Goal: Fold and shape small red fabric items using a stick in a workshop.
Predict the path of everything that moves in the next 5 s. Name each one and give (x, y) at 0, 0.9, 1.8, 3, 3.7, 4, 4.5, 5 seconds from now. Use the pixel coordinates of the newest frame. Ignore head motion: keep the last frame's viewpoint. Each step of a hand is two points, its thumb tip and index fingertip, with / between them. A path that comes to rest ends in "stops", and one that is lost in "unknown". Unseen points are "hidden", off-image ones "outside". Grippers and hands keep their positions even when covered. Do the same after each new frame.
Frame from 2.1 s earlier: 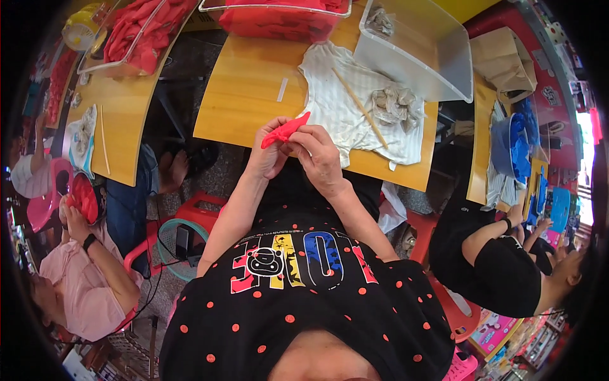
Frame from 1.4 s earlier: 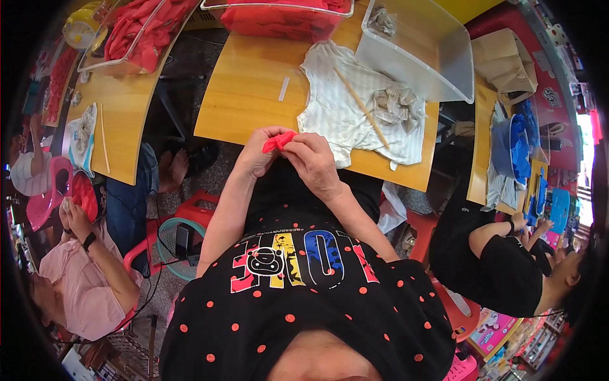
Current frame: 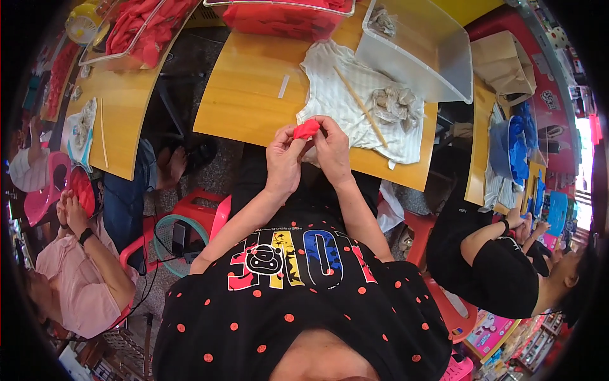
small red fabric piece: (305, 130) (287, 113) (319, 127) (359, 65) stops
small red fabric piece: hidden hidden hidden hidden hidden hidden (285, 11) (275, 121)
left hand: (302, 134)/(302, 126) (297, 127)/(302, 128) (316, 122)/(323, 102) (295, 124)/(298, 119) (301, 135)/(305, 132) (301, 137)/(305, 134) (259, 116)/(261, 107) (279, 112)/(295, 111)
right hand: (315, 127)/(313, 122) (312, 134)/(313, 129) (344, 130)/(337, 134) (379, 88)/(384, 78) outside outside (300, 5)/(298, 3) (322, 93)/(308, 90)

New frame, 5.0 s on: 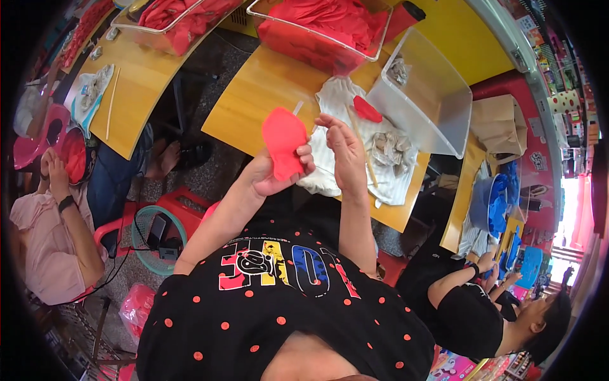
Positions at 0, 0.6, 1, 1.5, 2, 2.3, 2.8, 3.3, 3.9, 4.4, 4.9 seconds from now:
small red fabric piece: (284, 143) (310, 150) (293, 150) (299, 164) (297, 163) (298, 148) (290, 153) (292, 150) (290, 152) (285, 153) (300, 162)
left hand: (289, 136)/(304, 138) (295, 147)/(299, 149) (294, 146)/(293, 149) (295, 154)/(297, 155) (294, 154)/(295, 150) (293, 150)/(294, 141) (290, 149)/(293, 141) (290, 147)/(290, 137) (290, 150)/(293, 143) (286, 149)/(290, 141) (294, 157)/(300, 157)
right hand: (332, 127)/(320, 121) (319, 146)/(319, 144) (303, 155)/(307, 146) (312, 153)/(307, 152) (302, 158)/(306, 152) (298, 158)/(302, 153) (287, 166)/(289, 162) (288, 163)/(293, 159) (283, 165)/(290, 161) (284, 167)/(290, 162) (307, 154)/(307, 151)

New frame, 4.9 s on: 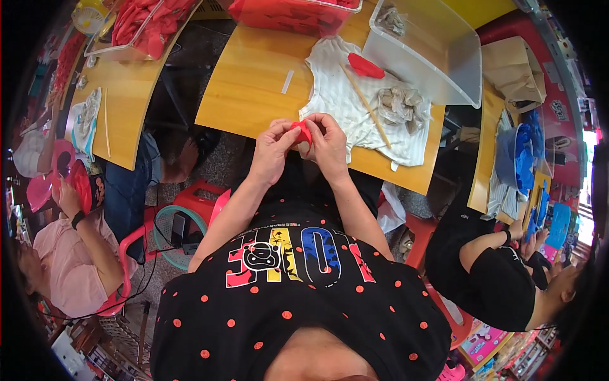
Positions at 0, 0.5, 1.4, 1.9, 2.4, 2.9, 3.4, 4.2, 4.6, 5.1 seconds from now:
small red fabric piece: (302, 132) (299, 138) (309, 124) (308, 112) (304, 114) (296, 115) (284, 120) (282, 128) (274, 130) (279, 132)
left hand: (294, 129)/(301, 127) (293, 119)/(302, 124) (292, 122)/(291, 118) (305, 123)/(304, 115) (297, 116)/(299, 110) (298, 121)/(296, 111) (289, 114)/(291, 111) (289, 127)/(293, 118) (281, 123)/(291, 118) (289, 131)/(294, 127)
right hand: (308, 123)/(308, 120) (309, 127)/(310, 121) (328, 116)/(334, 107) (319, 118)/(322, 110) (314, 121)/(315, 115) (292, 140)/(291, 135) (300, 128)/(301, 115) (289, 140)/(290, 133) (283, 143)/(281, 136) (285, 144)/(284, 137)

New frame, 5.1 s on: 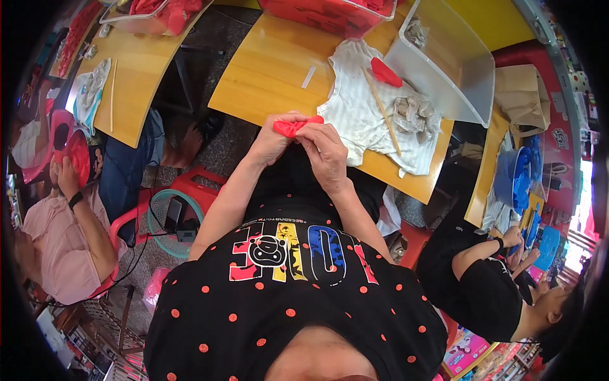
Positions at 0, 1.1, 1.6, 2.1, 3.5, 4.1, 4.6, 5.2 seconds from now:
small red fabric piece: (296, 126) (310, 131) (306, 116) (315, 110) (347, 102) (397, 86) (402, 89) (402, 89)
left hand: (305, 126)/(310, 122) (314, 134)/(323, 130) (309, 113)/(320, 121) (308, 106)/(317, 108) (298, 88)/(305, 88) (269, 86)/(271, 83) outside outside
right hand: (301, 139)/(301, 132) (319, 126)/(314, 125) (323, 123)/(325, 116) (330, 119)/(324, 119) (360, 117)/(354, 114) (405, 110)/(408, 104) (350, 164)/(351, 158) (353, 163)/(353, 157)

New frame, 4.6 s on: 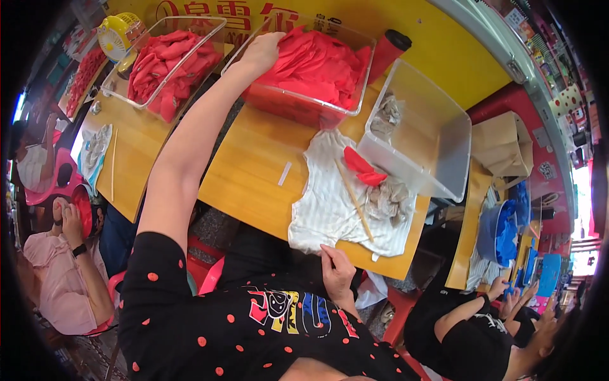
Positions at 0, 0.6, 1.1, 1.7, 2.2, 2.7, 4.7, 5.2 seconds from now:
small red fabric piece: hidden hidden (259, 47) (318, 216) (319, 220) (313, 216) (298, 215) (297, 218)
left hand: (278, 44)/(281, 37) (277, 45)/(268, 44) (259, 39)/(260, 42) (309, 200)/(319, 205) (306, 219)/(309, 213) (299, 209)/(307, 211) (288, 212)/(293, 207) (293, 216)/(297, 212)
right hand: (324, 252)/(325, 247) (327, 251)/(327, 246) (323, 250)/(323, 245) (334, 193)/(325, 171) (327, 210)/(327, 208) (340, 211)/(332, 202) (302, 223)/(310, 218) (307, 219)/(310, 216)

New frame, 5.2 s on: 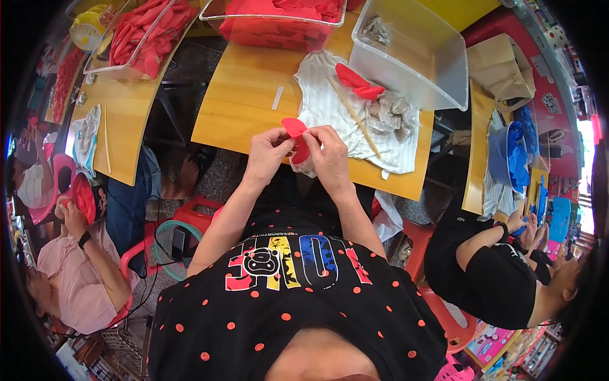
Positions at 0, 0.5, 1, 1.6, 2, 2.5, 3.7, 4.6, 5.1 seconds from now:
small red fabric piece: (297, 139) (296, 138) (292, 130) (290, 141) (290, 151) (284, 145) (296, 156) (297, 149) (292, 135)
right hand: (307, 137)/(310, 134) (302, 145)/(306, 136) (291, 149)/(297, 139) (300, 141)/(298, 131) (296, 148)/(293, 141) (289, 149)/(290, 143) (301, 141)/(302, 137) (303, 143)/(304, 136) (294, 141)/(291, 143)

